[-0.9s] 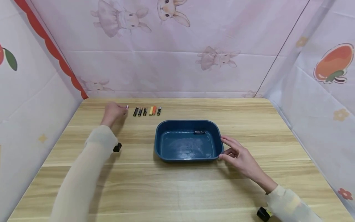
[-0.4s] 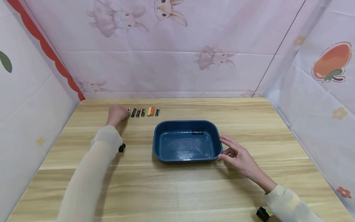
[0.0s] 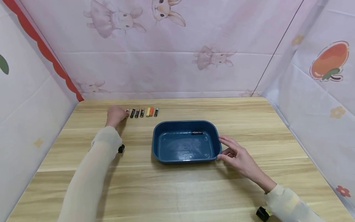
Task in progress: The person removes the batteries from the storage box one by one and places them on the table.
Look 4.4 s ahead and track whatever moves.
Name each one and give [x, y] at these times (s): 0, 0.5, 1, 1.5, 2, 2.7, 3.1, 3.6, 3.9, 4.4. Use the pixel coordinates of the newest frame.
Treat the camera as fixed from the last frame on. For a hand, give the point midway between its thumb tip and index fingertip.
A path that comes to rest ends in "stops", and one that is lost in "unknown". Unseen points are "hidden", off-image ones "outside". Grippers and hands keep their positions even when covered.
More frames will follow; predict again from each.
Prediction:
black battery: [197, 133] [197, 133] [197, 133] [197, 133] [197, 133] [197, 133] [197, 133] [197, 134] [201, 138] [198, 140]
left hand: [126, 115] [126, 115] [126, 115] [122, 103] [144, 98] [185, 114] [192, 128] [194, 133] [198, 136] [197, 138]

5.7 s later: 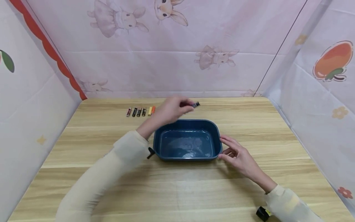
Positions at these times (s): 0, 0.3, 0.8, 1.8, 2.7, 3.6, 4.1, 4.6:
black battery: [195, 105] [170, 79] [114, 61] [116, 105] [122, 111] stops
left hand: [191, 108] [167, 83] [115, 64] [115, 106] [121, 112] stops

